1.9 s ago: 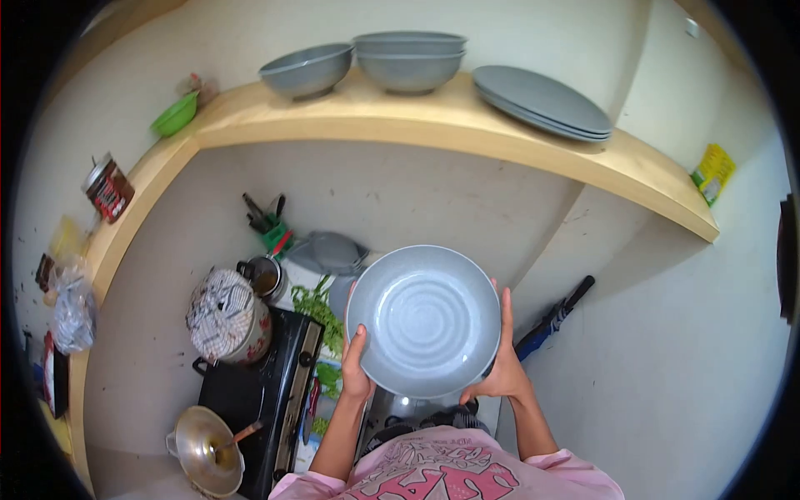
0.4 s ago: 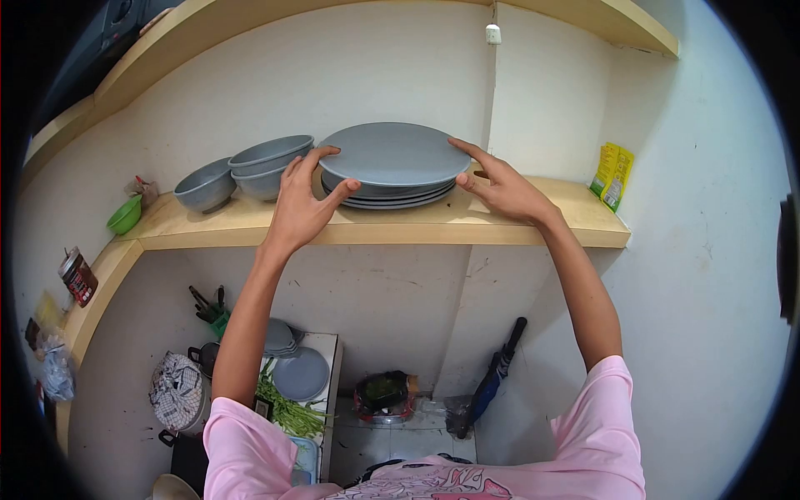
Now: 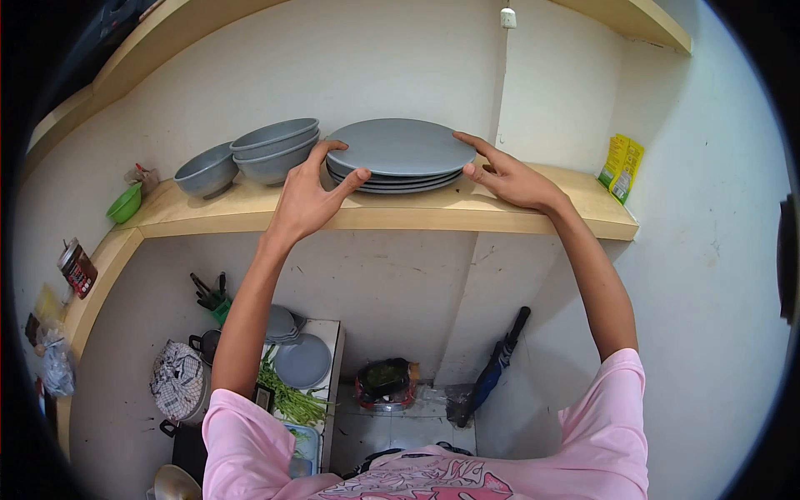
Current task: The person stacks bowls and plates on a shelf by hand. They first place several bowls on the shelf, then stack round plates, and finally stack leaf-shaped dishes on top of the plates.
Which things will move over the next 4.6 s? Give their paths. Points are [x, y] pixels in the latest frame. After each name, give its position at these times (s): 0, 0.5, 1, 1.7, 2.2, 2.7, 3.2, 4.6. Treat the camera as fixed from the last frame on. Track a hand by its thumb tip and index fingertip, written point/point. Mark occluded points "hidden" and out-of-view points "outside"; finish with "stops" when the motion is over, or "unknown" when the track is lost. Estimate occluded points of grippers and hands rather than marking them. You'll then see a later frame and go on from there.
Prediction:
left hand: [368, 170]/[345, 150] [366, 175]/[339, 164] [373, 183]/[339, 165] [370, 193]/[327, 158] [368, 191]/[324, 159] [364, 192]/[325, 157] [307, 365]/[293, 345] [292, 384]/[285, 379]
right hand: [463, 166]/[460, 137] [459, 167]/[459, 142] [460, 168]/[467, 140] [446, 177]/[466, 138] [445, 177]/[464, 138] [448, 177]/[467, 138] [360, 364]/[358, 343] [322, 356]/[328, 347]

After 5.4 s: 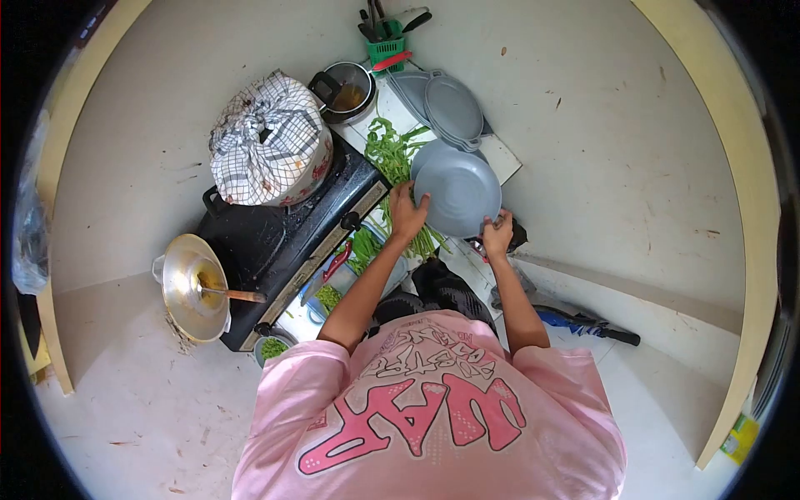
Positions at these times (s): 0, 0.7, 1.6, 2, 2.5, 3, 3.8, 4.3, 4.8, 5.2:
round gray plate: [458, 194] [444, 251] [656, 452] hidden hidden hidden hidden hidden hidden hidden
left hand: [427, 195]/[408, 179] [376, 225]/[388, 208] outside/[679, 430] unknown
right hand: [486, 218]/[495, 213] [466, 323]/[522, 276] outside unknown

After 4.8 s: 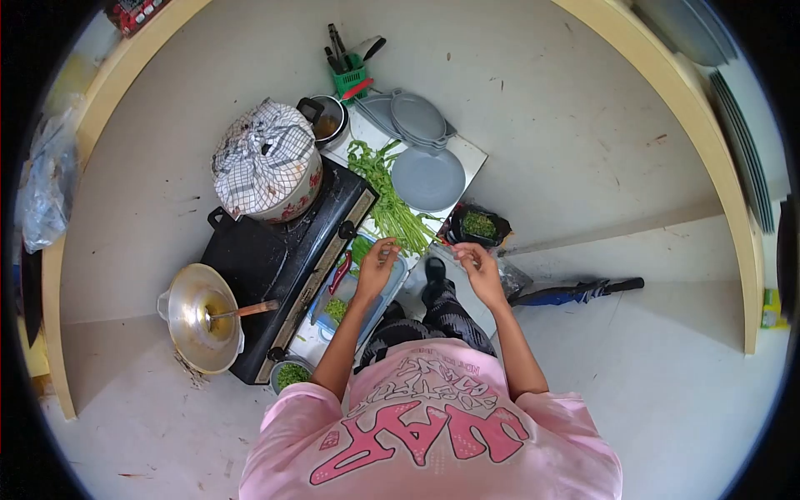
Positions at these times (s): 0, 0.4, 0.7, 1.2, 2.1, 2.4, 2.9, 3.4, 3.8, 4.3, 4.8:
round gray plate: [428, 177] [428, 177] [428, 178] [437, 185] [462, 263] [482, 277] [616, 265] [766, 285] hidden [768, 160] [759, 157]
left hand: [395, 250]/[394, 239] [408, 216]/[405, 211] [420, 203]/[413, 204] [420, 205]/[412, 208] [416, 250]/[418, 249] [439, 257]/[441, 250] [600, 240]/[582, 190] unknown
right hand: [461, 254]/[457, 248] [461, 208]/[461, 205] [454, 195]/[460, 191] [465, 202]/[467, 196] [528, 270]/[498, 250] [544, 289]/[514, 270] [621, 366]/[671, 304] unknown

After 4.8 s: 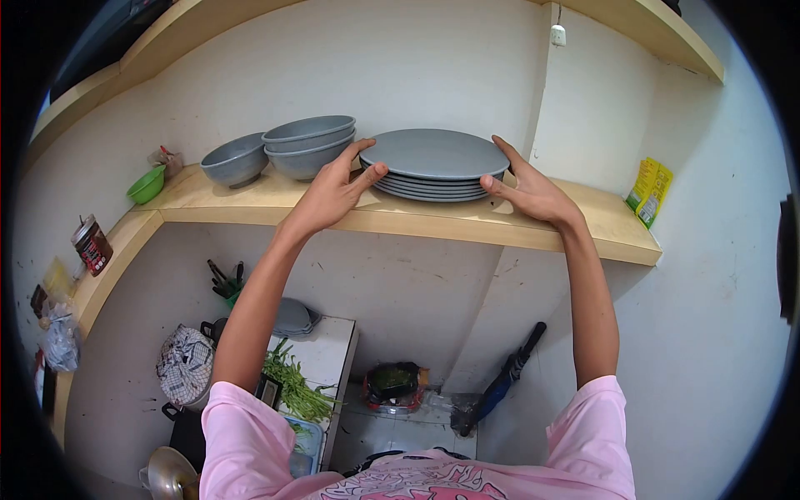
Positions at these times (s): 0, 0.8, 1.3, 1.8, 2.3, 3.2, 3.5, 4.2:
left hand: [387, 164]/[372, 148] [392, 176]/[355, 148] [249, 139]/[246, 135] [273, 136]/[259, 138] [271, 137]/[260, 137] [278, 421]/[284, 418] [280, 420]/[286, 417] [275, 331]/[280, 331]
right hand: [477, 184]/[502, 142] [479, 184]/[501, 146] [373, 128]/[410, 84] [303, 140]/[355, 111] [307, 140]/[358, 112] [313, 416]/[313, 410] [307, 393]/[307, 392] [312, 323]/[314, 323]

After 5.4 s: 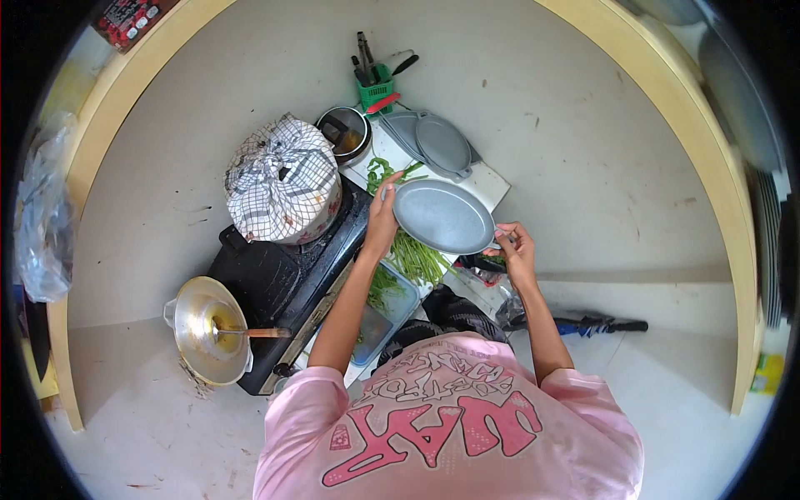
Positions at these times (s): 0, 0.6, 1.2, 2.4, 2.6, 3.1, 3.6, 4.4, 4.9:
gray oval dish with handles: [442, 216] [552, 332] hidden [782, 240] stops
left hand: [392, 184]/[402, 173] [497, 351]/[505, 256] unknown
right hand: [497, 232]/[496, 227] [616, 359]/[619, 338] unknown

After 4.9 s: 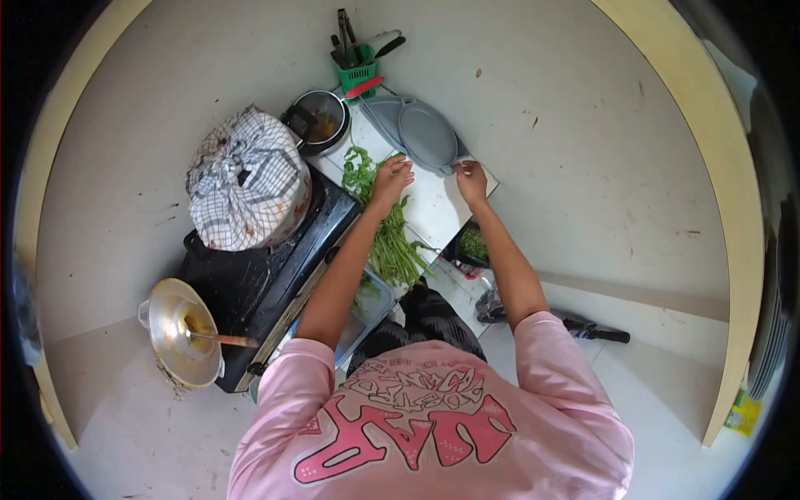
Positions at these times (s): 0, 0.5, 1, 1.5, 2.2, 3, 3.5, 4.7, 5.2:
gray oval dish with handles: [428, 135] [428, 134] [436, 143] [430, 265] [590, 436] hidden hidden hidden hidden
left hand: [410, 163]/[406, 158] [418, 148]/[405, 145] [429, 157]/[409, 153] [357, 235]/[383, 211] [533, 473]/[577, 397] unknown
right hand: [456, 163]/[463, 165] [450, 161]/[458, 158] [467, 171]/[474, 167] [492, 290]/[495, 281] [624, 440]/[631, 434] unknown

